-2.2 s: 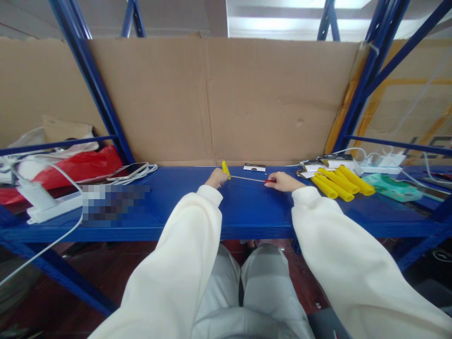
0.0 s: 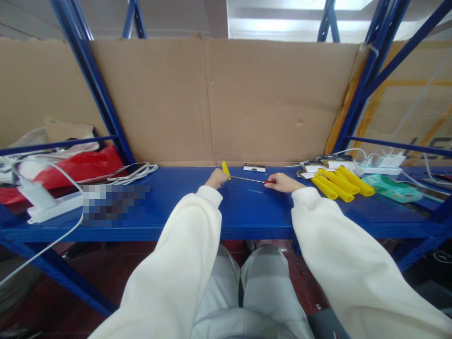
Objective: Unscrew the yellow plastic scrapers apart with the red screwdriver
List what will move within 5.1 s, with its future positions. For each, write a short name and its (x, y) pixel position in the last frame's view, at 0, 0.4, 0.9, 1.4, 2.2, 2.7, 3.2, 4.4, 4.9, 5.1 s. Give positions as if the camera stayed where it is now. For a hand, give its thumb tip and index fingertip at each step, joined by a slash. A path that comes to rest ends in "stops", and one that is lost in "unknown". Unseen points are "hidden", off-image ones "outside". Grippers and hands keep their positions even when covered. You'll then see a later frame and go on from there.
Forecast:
yellow plastic scraper: (225, 171) (225, 171) (225, 171) (226, 172) (225, 171) (225, 171) (227, 172) (239, 179) stops
red-handled screwdriver: (258, 181) (258, 181) (258, 182) (258, 181) (258, 182) (258, 182) (259, 181) (268, 183) stops
left hand: (229, 178)/(228, 179) (228, 178)/(229, 179) (228, 178)/(229, 179) (228, 178)/(228, 179) (227, 178)/(227, 179) (226, 178)/(228, 179) (228, 178)/(227, 178) (238, 183)/(244, 175) stops
right hand: (264, 185)/(267, 187) (263, 185)/(268, 187) (262, 185)/(267, 186) (265, 187)/(268, 184) (264, 186)/(268, 185) (264, 185)/(267, 186) (263, 186)/(267, 185) (268, 178)/(264, 175) (266, 178)/(260, 177) (266, 177)/(259, 177)

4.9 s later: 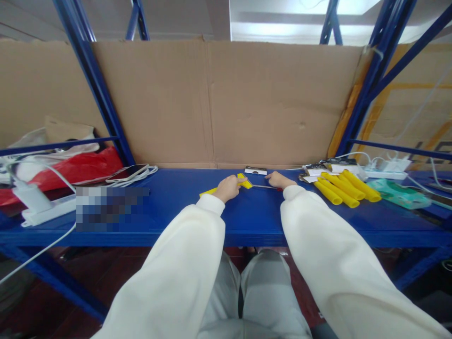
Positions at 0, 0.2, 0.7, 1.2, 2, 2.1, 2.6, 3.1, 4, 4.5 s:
right hand: (268, 181)/(261, 180) (268, 180)/(260, 181) (271, 180)/(262, 176) (271, 180)/(263, 177) (262, 182)/(262, 184) (264, 183)/(262, 184) (267, 181)/(263, 184) (251, 179)/(252, 182) stops

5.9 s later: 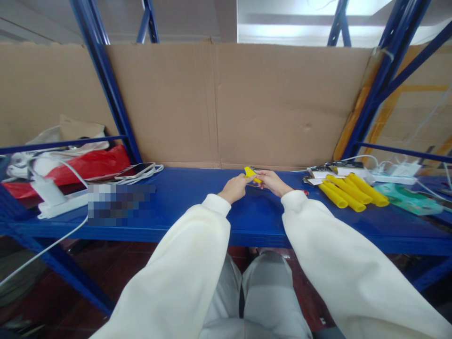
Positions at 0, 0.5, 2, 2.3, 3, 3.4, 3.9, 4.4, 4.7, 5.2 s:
yellow plastic scraper: (251, 176) (252, 177) (242, 192) stops
left hand: (243, 185)/(255, 177) (243, 185)/(255, 180) (251, 184)/(248, 171) (249, 184)/(248, 171) (254, 186)/(255, 171) (254, 186)/(255, 171) (254, 185)/(255, 171) (256, 189)/(257, 171) (255, 186)/(256, 166) (255, 185)/(257, 166)

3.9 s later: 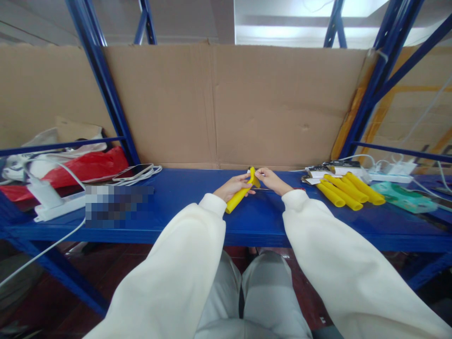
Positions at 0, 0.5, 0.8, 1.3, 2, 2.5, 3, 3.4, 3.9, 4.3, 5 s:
yellow plastic scraper: (242, 193) (242, 193) (243, 190) (243, 190) (235, 187) (233, 188) stops
red-handled screwdriver: (271, 189) (271, 189) (271, 189) (271, 189) (271, 189) (272, 189) (271, 187) (271, 176) stops
left hand: (253, 186)/(253, 172) (254, 189)/(256, 172) (254, 186)/(255, 167) (254, 185)/(256, 167) (244, 181)/(239, 165) (240, 181)/(234, 167) stops
right hand: (252, 172)/(257, 177) (252, 172)/(258, 176) (251, 168)/(256, 171) (252, 168)/(256, 172) (262, 167)/(264, 168) (276, 190)/(280, 189) (280, 190)/(282, 188) (280, 182)/(280, 180) stops

